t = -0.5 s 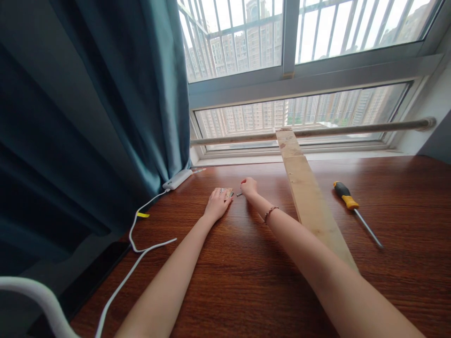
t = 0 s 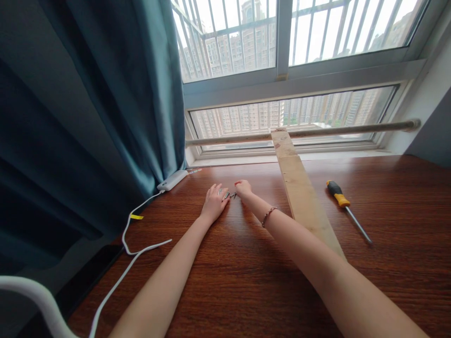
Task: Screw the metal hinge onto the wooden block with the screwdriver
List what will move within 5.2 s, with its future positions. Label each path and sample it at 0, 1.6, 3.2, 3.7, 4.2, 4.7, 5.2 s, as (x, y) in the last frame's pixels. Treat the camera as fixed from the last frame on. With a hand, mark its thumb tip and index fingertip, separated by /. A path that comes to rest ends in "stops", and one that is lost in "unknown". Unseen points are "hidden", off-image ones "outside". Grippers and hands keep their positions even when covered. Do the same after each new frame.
long wooden plank: (301, 192) (301, 192) hidden (192, 184) (194, 183) stops
black and yellow screwdriver: (345, 206) (345, 206) (345, 206) (345, 206) (345, 204) (329, 242) (262, 215)
left hand: (228, 198)/(229, 191) (221, 196)/(221, 197) unknown
right hand: (232, 184)/(234, 185) (231, 194)/(230, 193) (348, 199)/(344, 201) (348, 200)/(344, 201) (337, 204)/(340, 197) (323, 239)/(319, 246) (316, 228)/(312, 235)

